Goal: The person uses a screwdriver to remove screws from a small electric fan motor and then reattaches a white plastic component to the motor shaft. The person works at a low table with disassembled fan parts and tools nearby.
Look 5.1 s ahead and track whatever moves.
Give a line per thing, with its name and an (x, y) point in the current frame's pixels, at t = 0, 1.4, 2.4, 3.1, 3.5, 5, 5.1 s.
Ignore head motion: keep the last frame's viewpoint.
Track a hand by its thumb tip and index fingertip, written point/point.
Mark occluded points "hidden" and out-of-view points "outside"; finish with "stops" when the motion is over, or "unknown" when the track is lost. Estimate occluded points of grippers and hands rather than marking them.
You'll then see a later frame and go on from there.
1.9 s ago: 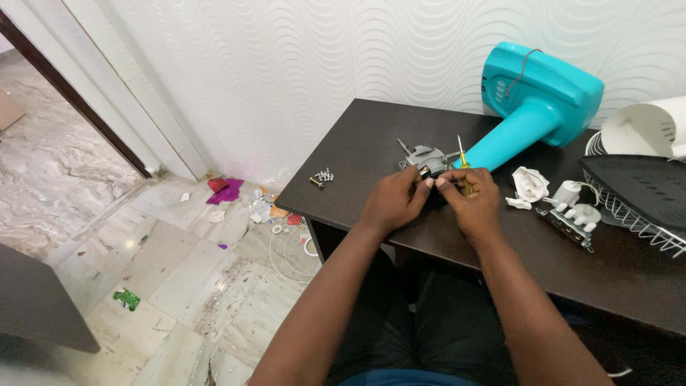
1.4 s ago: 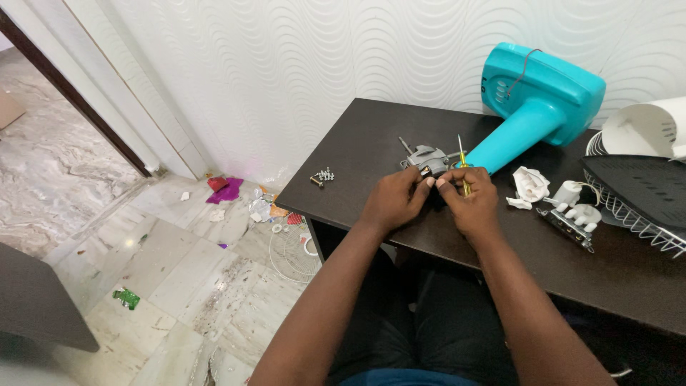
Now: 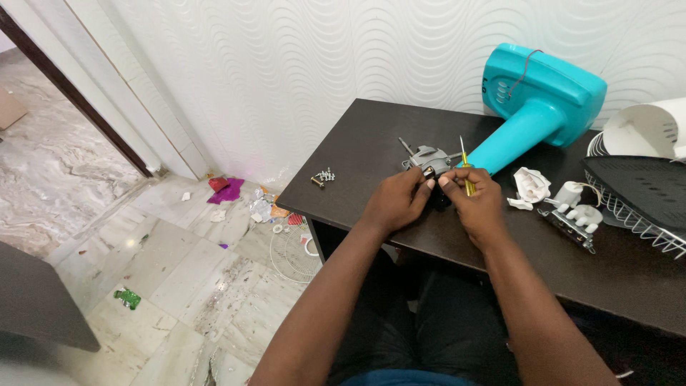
small grey fan motor: (431, 162) (400, 152) stops
yellow-handled screwdriver: (466, 167) (449, 174) (445, 173) stops
left hand: (431, 183)/(420, 184) (410, 168)/(400, 170) (409, 169)/(399, 171) (410, 169)/(400, 171) (409, 168)/(399, 170) (405, 160)/(397, 168) (405, 161)/(397, 168)
right hand: (440, 180)/(443, 179) (445, 181)/(450, 170) (445, 176)/(453, 171) (451, 174)/(464, 171) (450, 176)/(465, 171) (447, 171)/(457, 181) (444, 176)/(460, 172)

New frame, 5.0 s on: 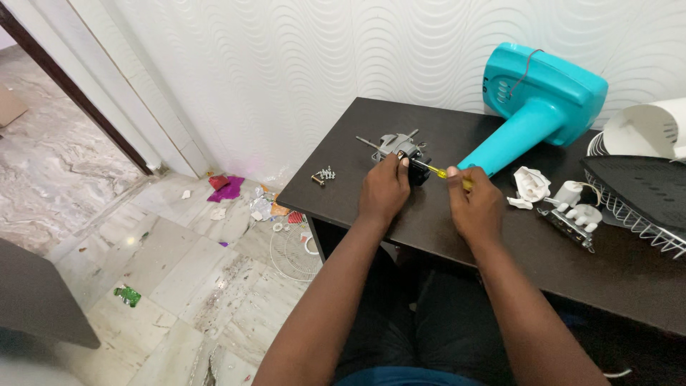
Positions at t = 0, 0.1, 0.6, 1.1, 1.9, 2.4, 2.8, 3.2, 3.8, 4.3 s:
left hand: (405, 159)/(397, 166) (405, 159)/(397, 167) (405, 160)/(397, 168) (404, 160)/(396, 168) (408, 168)/(391, 157) (407, 169)/(377, 143) stops
right hand: (448, 170)/(457, 179) (444, 174)/(461, 170) (445, 175)/(460, 169) (443, 175)/(455, 189) (445, 174)/(458, 169) (444, 174)/(454, 168) (450, 172)/(458, 184) (440, 178)/(452, 175) (438, 180)/(450, 177) (435, 178)/(443, 189)

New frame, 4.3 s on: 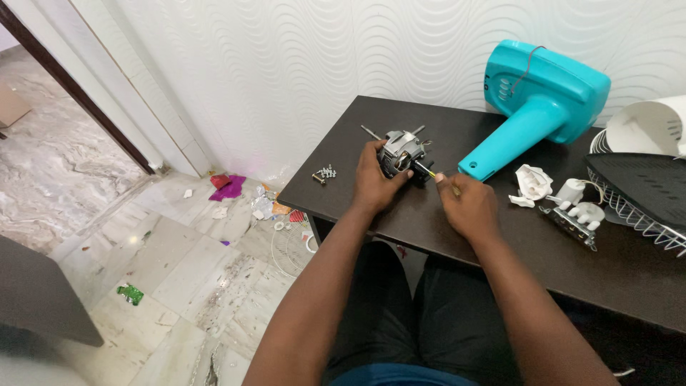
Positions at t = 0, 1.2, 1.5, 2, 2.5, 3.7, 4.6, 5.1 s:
right hand: (436, 177)/(444, 188) (441, 181)/(452, 177) (440, 178)/(447, 181) (439, 182)/(447, 184) (436, 182)/(444, 181) (435, 184)/(449, 182) (438, 178)/(446, 195) (432, 184)/(446, 179)

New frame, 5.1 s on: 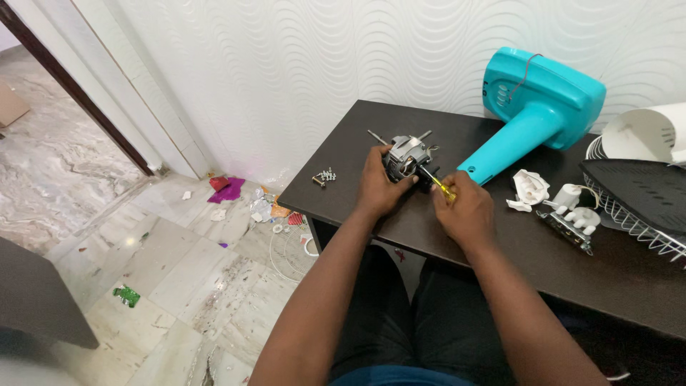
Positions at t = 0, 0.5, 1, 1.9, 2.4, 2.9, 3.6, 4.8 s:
left hand: (415, 178)/(388, 148) (416, 178)/(390, 148) (412, 177)/(389, 144) (405, 166)/(381, 139) (414, 171)/(386, 137) (421, 179)/(391, 152) (410, 183)/(385, 159) (398, 169)/(394, 136)
right hand: (433, 186)/(446, 182) (440, 177)/(441, 192) (441, 178)/(448, 187) (446, 177)/(452, 185) (432, 186)/(445, 180) (435, 189)/(446, 173) (426, 197)/(427, 181) (435, 189)/(440, 177)

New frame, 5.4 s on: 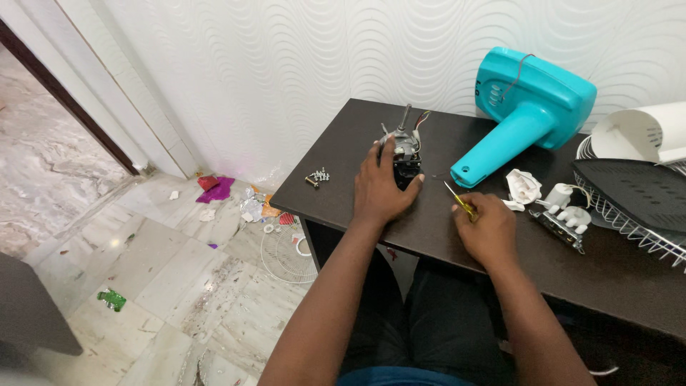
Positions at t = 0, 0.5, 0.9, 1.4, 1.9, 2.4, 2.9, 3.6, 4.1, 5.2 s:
small grey fan motor: (403, 153) (401, 153) (402, 153) (404, 148) (402, 154) (402, 154) (402, 154) (402, 154) (413, 160) (421, 162)
yellow-handled screwdriver: (460, 202) (555, 224) (579, 218) (574, 220) (572, 221) (581, 246) (489, 246) (465, 209) (464, 191) (438, 189)
round white plastic component: (578, 216) (578, 216) hidden hidden hidden (572, 259) (488, 237) (463, 214) (452, 188) (421, 174)
push-button switch assembly: (558, 225) (558, 225) (559, 222) (546, 222) stops
left hand: (419, 179)/(387, 136) (413, 179)/(384, 137) (415, 178)/(388, 137) (419, 177)/(414, 148) (487, 213)/(492, 200) (481, 208)/(481, 202) (466, 191)/(465, 186) (417, 180)/(380, 131) (427, 193)/(394, 141) (428, 194)/(406, 146)
right hand: (455, 207)/(461, 199) (548, 233)/(565, 230) (552, 230)/(585, 222) (560, 235)/(569, 222) (560, 236)/(577, 221) (554, 263)/(585, 261) (481, 252)/(491, 250) (455, 221)/(471, 207) (450, 199)/(458, 186) (424, 189)/(427, 175)

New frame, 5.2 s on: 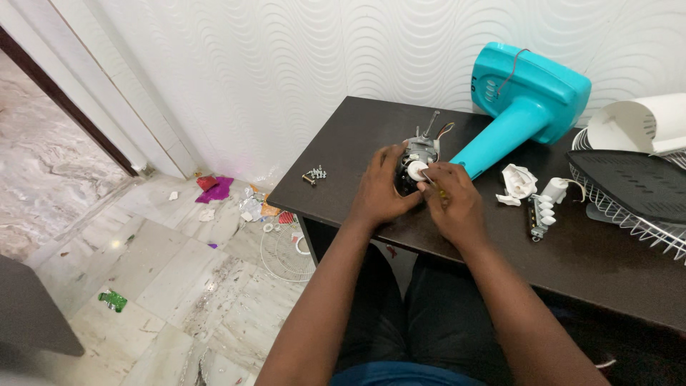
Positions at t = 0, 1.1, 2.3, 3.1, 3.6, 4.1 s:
left hand: (425, 190)/(403, 143) (425, 190)/(403, 151) (313, 164)/(319, 153) (303, 173)/(310, 163) (311, 165)/(309, 160) (313, 165)/(314, 162)

